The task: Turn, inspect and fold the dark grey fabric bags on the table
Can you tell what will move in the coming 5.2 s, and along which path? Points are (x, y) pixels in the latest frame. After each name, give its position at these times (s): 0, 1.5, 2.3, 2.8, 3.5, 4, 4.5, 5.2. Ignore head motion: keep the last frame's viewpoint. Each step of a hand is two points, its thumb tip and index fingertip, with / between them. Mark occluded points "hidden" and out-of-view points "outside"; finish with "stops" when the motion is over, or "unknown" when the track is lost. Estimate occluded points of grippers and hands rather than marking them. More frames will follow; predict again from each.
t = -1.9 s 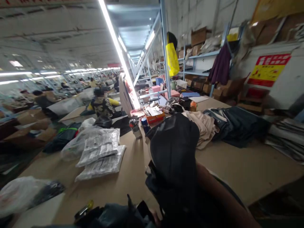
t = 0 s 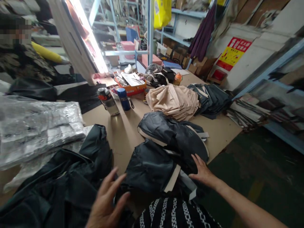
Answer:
dark grey fabric bag: (150, 166) (176, 179) (157, 182) (164, 180) (204, 160) (232, 146) (223, 132) (225, 126)
left hand: (140, 191)/(140, 175) (165, 183)/(164, 193) (180, 190)/(184, 190) (161, 180)/(157, 172) unknown
right hand: (190, 175)/(191, 155) (186, 162)/(174, 172) (166, 183)/(156, 183) (167, 175)/(164, 177) unknown

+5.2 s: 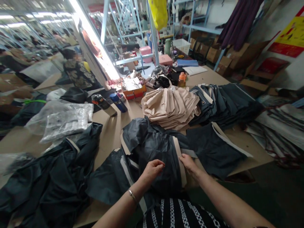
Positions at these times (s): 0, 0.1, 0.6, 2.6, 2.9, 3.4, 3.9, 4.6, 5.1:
dark grey fabric bag: (161, 155) (162, 153) (164, 173) (210, 156) stops
dark grey fabric bag: hidden hidden hidden (148, 147) (142, 146) (138, 146) (143, 149) (153, 165) (157, 170)
left hand: (164, 166)/(165, 167) (170, 165)/(170, 164) (157, 156)/(162, 157) (126, 146)/(126, 149) (123, 142)/(122, 143) (111, 159)/(111, 161) (138, 158)/(139, 152) (127, 177)/(131, 170) (130, 157)/(137, 162)
right hand: (177, 156)/(178, 160) (175, 158)/(179, 162) (156, 168)/(161, 165) (195, 145)/(194, 141) (150, 149)/(147, 147) (132, 134)/(117, 113) (137, 149)/(138, 151) (170, 152)/(156, 164) (170, 189)/(180, 189)

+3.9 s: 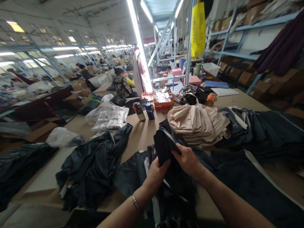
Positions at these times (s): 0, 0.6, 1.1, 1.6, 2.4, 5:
dark grey fabric bag: (171, 155) (179, 173) (183, 179) (206, 163) (258, 190) hidden
left hand: (171, 160)/(169, 156) (165, 171)/(168, 167) (166, 157)/(171, 163) unknown
right hand: (173, 151)/(171, 154) (202, 164)/(186, 171) (204, 198)/(215, 200) (231, 145)/(230, 148) (201, 170)/(198, 169) unknown

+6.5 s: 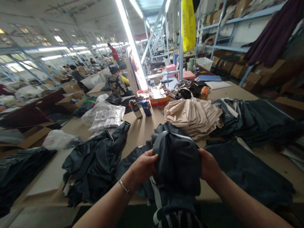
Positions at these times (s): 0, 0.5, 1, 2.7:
dark grey fabric bag: (177, 161) (180, 177) (178, 165) (241, 167)
left hand: (161, 163)/(165, 158) (157, 154)/(157, 158) (184, 139)/(185, 134) (174, 146)/(174, 149)
right hand: (191, 151)/(182, 155) (201, 183)/(202, 187) unknown

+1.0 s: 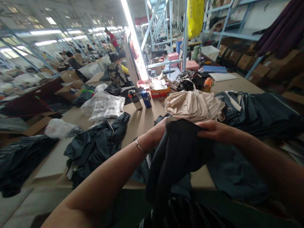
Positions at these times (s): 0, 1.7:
dark grey fabric bag: (176, 155) (239, 160)
left hand: (183, 130)/(184, 125) (173, 138)/(172, 141)

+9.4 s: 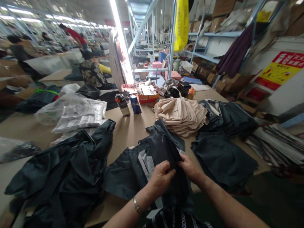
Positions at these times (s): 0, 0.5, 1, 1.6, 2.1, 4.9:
dark grey fabric bag: (171, 165) (180, 178) (175, 159) (174, 154) (226, 166) (226, 166)
dark grey fabric bag: hidden (152, 164) (152, 164) (165, 172) (171, 176) (199, 176)
left hand: (176, 171)/(176, 171) (171, 209)/(182, 197) (157, 145)/(159, 148) unknown
right hand: (175, 163)/(168, 159) (183, 150)/(177, 149) (190, 173)/(194, 176) (191, 134)/(188, 138) (213, 146)/(211, 143) (199, 149)/(195, 154)

